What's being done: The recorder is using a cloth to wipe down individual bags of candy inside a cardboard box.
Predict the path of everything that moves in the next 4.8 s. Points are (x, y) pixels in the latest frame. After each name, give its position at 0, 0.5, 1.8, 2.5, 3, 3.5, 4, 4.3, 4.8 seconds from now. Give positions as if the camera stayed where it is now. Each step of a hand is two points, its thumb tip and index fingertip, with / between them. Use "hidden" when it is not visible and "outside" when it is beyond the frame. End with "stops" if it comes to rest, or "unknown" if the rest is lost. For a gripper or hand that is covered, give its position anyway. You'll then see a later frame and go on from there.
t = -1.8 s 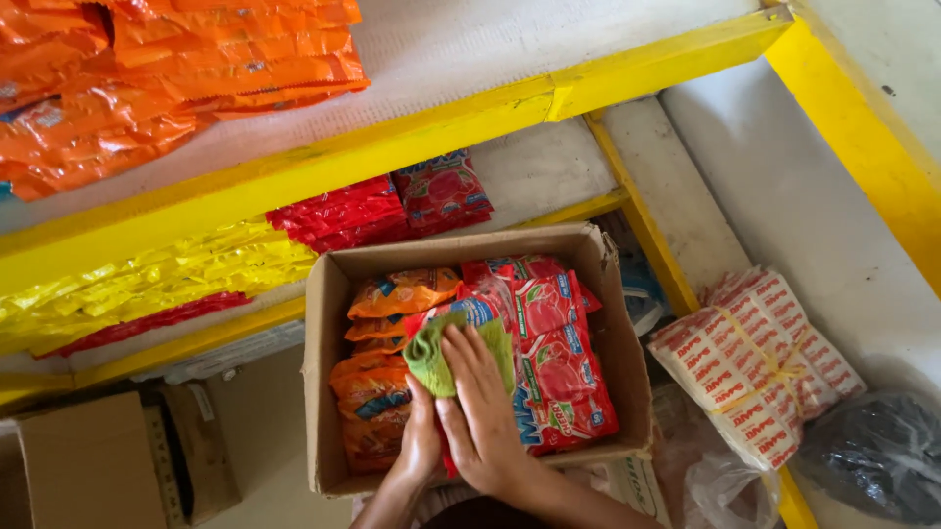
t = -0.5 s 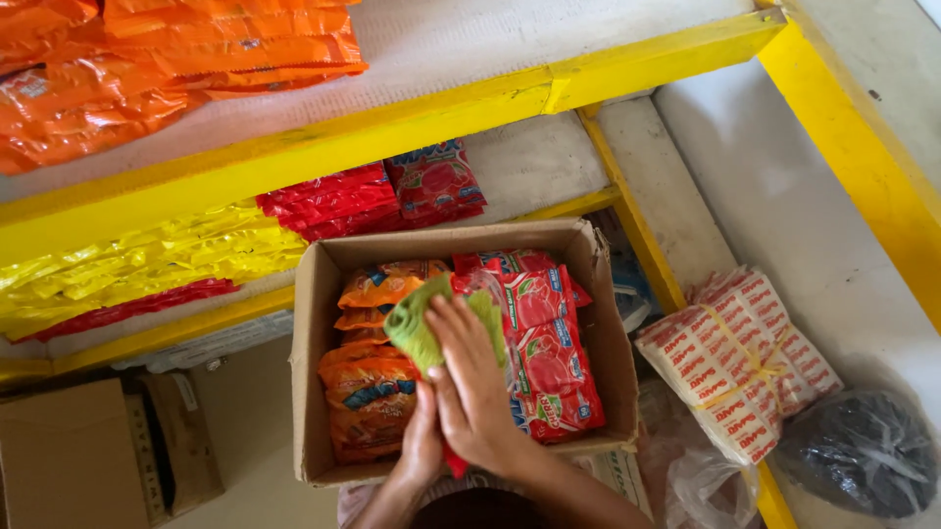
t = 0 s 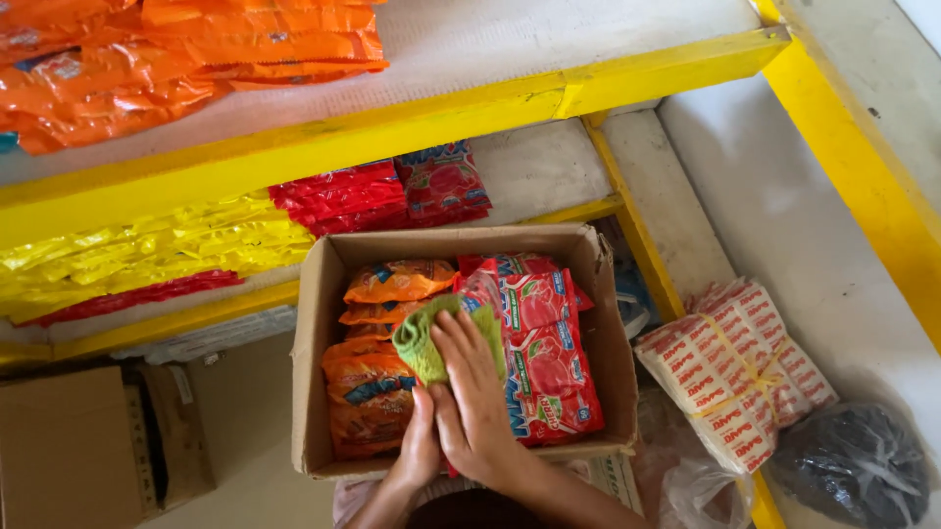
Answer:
green cloth: (441, 339) (426, 364) (455, 324) (460, 356) (442, 345) (451, 330) (445, 368) (437, 358) (508, 320)
red Maxx candy bag: (462, 360) (452, 341) (451, 374) (458, 361) (466, 361) (464, 364) (446, 337) (438, 331) (454, 355)
left hand: (417, 394)/(448, 369) (403, 460)/(442, 425) (450, 382)/(448, 342) (425, 361)/(432, 327) (424, 381)/(443, 352) (420, 375)/(444, 329) (399, 360)/(411, 309) (396, 363)/(407, 318) (397, 357)/(442, 342)
right hand: (432, 387)/(433, 331) (415, 412)/(414, 358) (445, 361)/(448, 310) (447, 403)/(451, 354) (437, 384)/(444, 337) (438, 371)/(452, 320) (434, 417)/(441, 366) (436, 396)/(447, 349) (510, 313)/(522, 289)

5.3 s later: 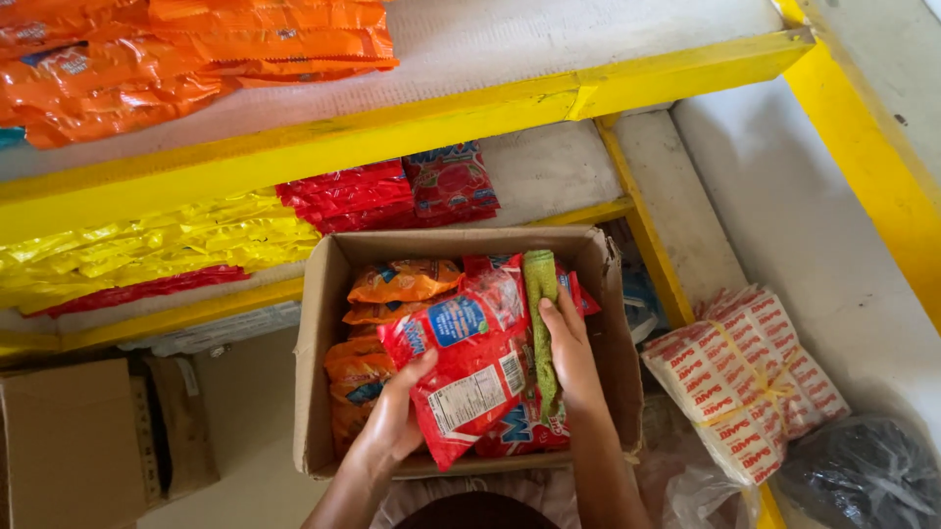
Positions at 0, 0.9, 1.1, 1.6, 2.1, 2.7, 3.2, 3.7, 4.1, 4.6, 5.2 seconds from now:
green cloth: (543, 320) (455, 336) (480, 314) (498, 310) (456, 378) (441, 396) (491, 328) (467, 349) (456, 351) (453, 358) (505, 302)
red Maxx candy bag: (463, 357) (460, 374) (460, 375) (461, 374) (460, 331) (448, 333) (447, 347) (459, 362) (475, 371) (479, 376) (485, 399)
left hand: (428, 359)/(451, 356) (426, 376)/(458, 358) (426, 372)/(471, 366) (423, 371)/(468, 367) (402, 361)/(449, 344) (381, 355)/(426, 339) (390, 362)/(444, 344) (413, 373)/(448, 354) (440, 399)/(464, 385) (441, 401)/(465, 394) (450, 405)/(484, 402)
right hand: (546, 305)/(543, 282) (442, 368)/(435, 332) (481, 345)/(477, 300) (499, 331)/(509, 286) (455, 420)/(448, 379) (437, 439)/(430, 399) (492, 354)/(493, 312) (458, 389)/(455, 341) (437, 399)/(428, 348) (437, 401)/(427, 360) (497, 323)/(494, 287)

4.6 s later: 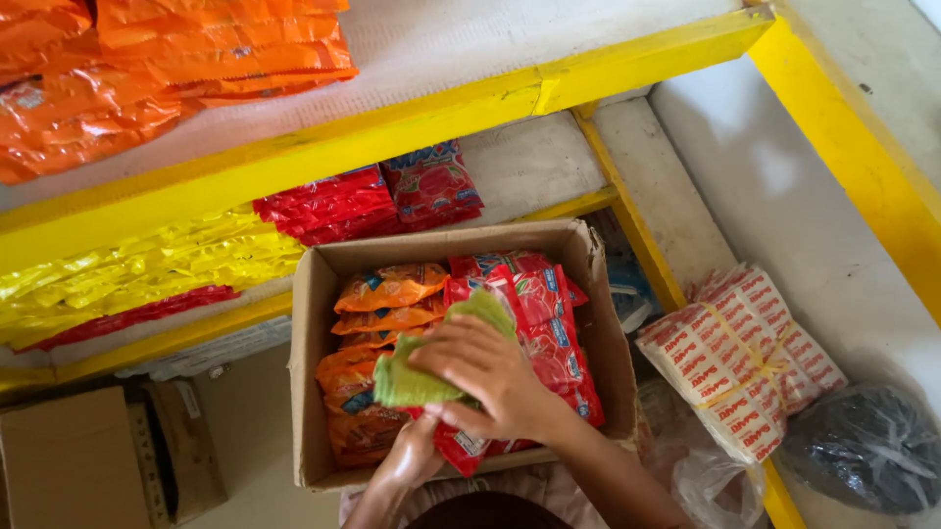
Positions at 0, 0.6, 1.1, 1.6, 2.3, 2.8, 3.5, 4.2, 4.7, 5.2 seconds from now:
green cloth: (438, 357) (487, 298) (516, 274) (536, 273) (535, 274) (493, 330) (492, 329) (494, 330) (505, 334) (527, 316)
red Maxx candy bag: (473, 375) (476, 396) (478, 385) (487, 350) (485, 352) (475, 369) (478, 375) (473, 364) stops
left hand: (436, 402)/(461, 394) (443, 405)/(478, 400) (444, 407)/(470, 394) (432, 404)/(452, 346) (474, 358)/(465, 312) (470, 367)/(467, 326) (470, 373)/(467, 335) (463, 363)/(466, 331) (463, 349)/(467, 348) (447, 343)/(455, 342)
right hand: (424, 400)/(411, 361) (480, 319)/(475, 284) (501, 279)/(518, 233) (524, 267)/(543, 239) (545, 279)/(557, 241) (483, 347)/(481, 291) (492, 349)/(478, 292) (509, 353)/(491, 302) (520, 353)/(496, 298) (531, 335)/(526, 289)

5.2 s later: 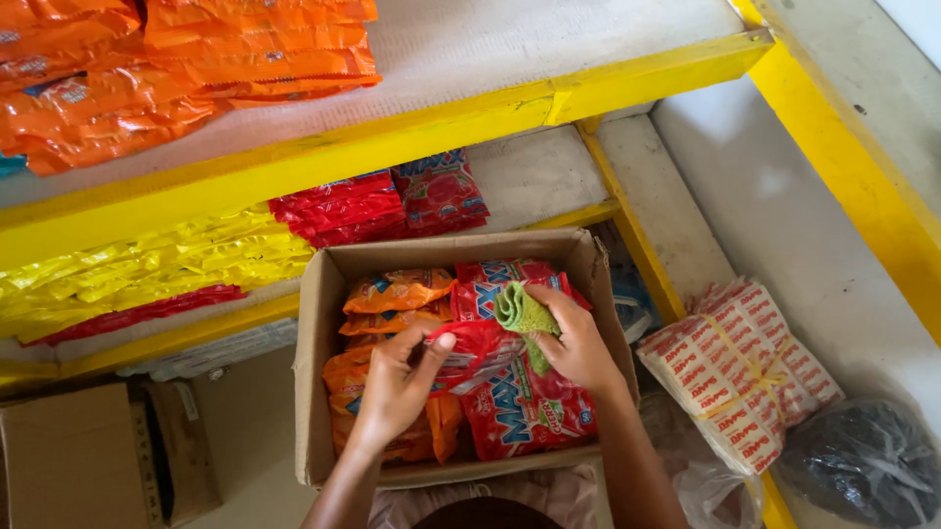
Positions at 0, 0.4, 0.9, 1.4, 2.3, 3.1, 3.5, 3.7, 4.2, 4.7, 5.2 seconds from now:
green cloth: (528, 316) (480, 331) (431, 358) (457, 289) (523, 282) (437, 322) (415, 326) (411, 356) (450, 349) (449, 385) (464, 347)
red Maxx candy bag: (479, 356) (437, 373) (431, 389) (447, 361) (424, 306) (417, 310) (420, 308) (421, 309) (431, 314) (445, 313) (468, 324)
left hand: (450, 340)/(458, 340) (386, 425)/(423, 356) (401, 396)/(422, 394) (398, 346)/(403, 333) (385, 319)/(407, 293) (377, 318)/(415, 299) (387, 328)/(427, 306) (380, 329)/(429, 314) (403, 332)/(450, 309) (412, 337)/(430, 306) (448, 353)/(454, 321)
right hand: (531, 335)/(527, 290) (499, 322)/(480, 309) (458, 328)/(420, 333) (481, 283)/(446, 271) (571, 249)/(543, 240) (442, 314)/(483, 251) (412, 352)/(410, 304) (402, 395)/(395, 359) (446, 340)/(453, 305) (437, 387)/(443, 365) (455, 327)/(461, 307)

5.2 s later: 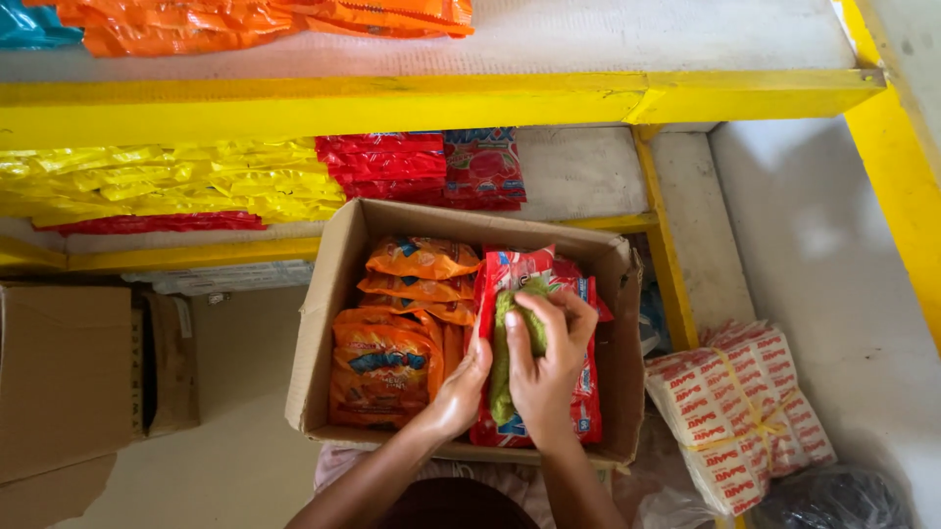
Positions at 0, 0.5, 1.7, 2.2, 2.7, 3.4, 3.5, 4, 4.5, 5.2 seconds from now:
green cloth: (513, 341) (499, 361) (529, 345) (497, 366) (502, 355) (532, 349) (522, 361) (528, 370) (508, 374) (527, 348)
red Maxx candy bag: (509, 316) (506, 318) (511, 352) (503, 350) (499, 360) (503, 352) (503, 352) (488, 341) (497, 348) (500, 359)
left hand: (484, 341)/(492, 309) (482, 347)/(480, 299) (506, 379)/(492, 290) (480, 338)/(511, 318) (482, 357)/(500, 313) (473, 354)/(496, 320) (471, 351)/(486, 308) (434, 334)/(479, 324) (454, 342)/(492, 309) (470, 357)/(495, 331)
right hand: (508, 318)/(519, 299) (490, 355)/(497, 334) (530, 329)/(540, 305) (490, 355)/(499, 334) (496, 340)/(501, 323) (536, 317)/(546, 297) (527, 332)/(534, 313) (528, 344)/(535, 327) (502, 353)/(509, 336) (524, 323)/(531, 304)

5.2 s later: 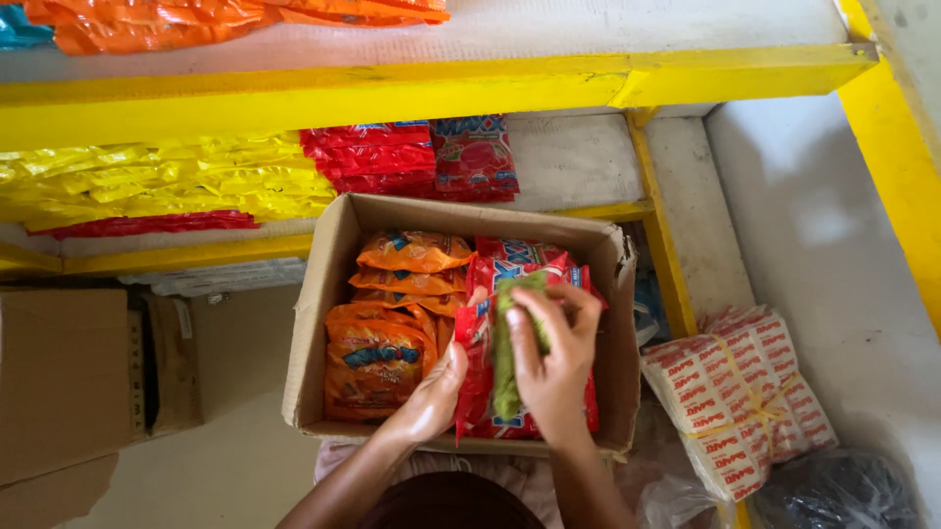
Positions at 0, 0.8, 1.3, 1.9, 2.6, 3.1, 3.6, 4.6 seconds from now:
green cloth: (515, 335) (530, 331) (526, 334) (517, 339) (523, 354) (524, 331) (490, 363) (513, 338)
red Maxx candy bag: (491, 348) (486, 338) (483, 337) (474, 326) (478, 321) (489, 333) (489, 317) (460, 330)
left hand: (460, 346)/(487, 320) (450, 347)/(468, 337) (432, 332)/(468, 319) (415, 321)/(473, 308) (417, 316)/(480, 301) (441, 330)/(493, 316) (427, 321)/(486, 313) (445, 332)/(470, 331)
right hand: (511, 310)/(518, 291) (536, 299)/(541, 279) (531, 307)/(536, 283) (517, 324)/(518, 301) (527, 345)/(530, 321) (523, 317)/(523, 298) (471, 372)/(476, 355) (509, 333)/(521, 298)

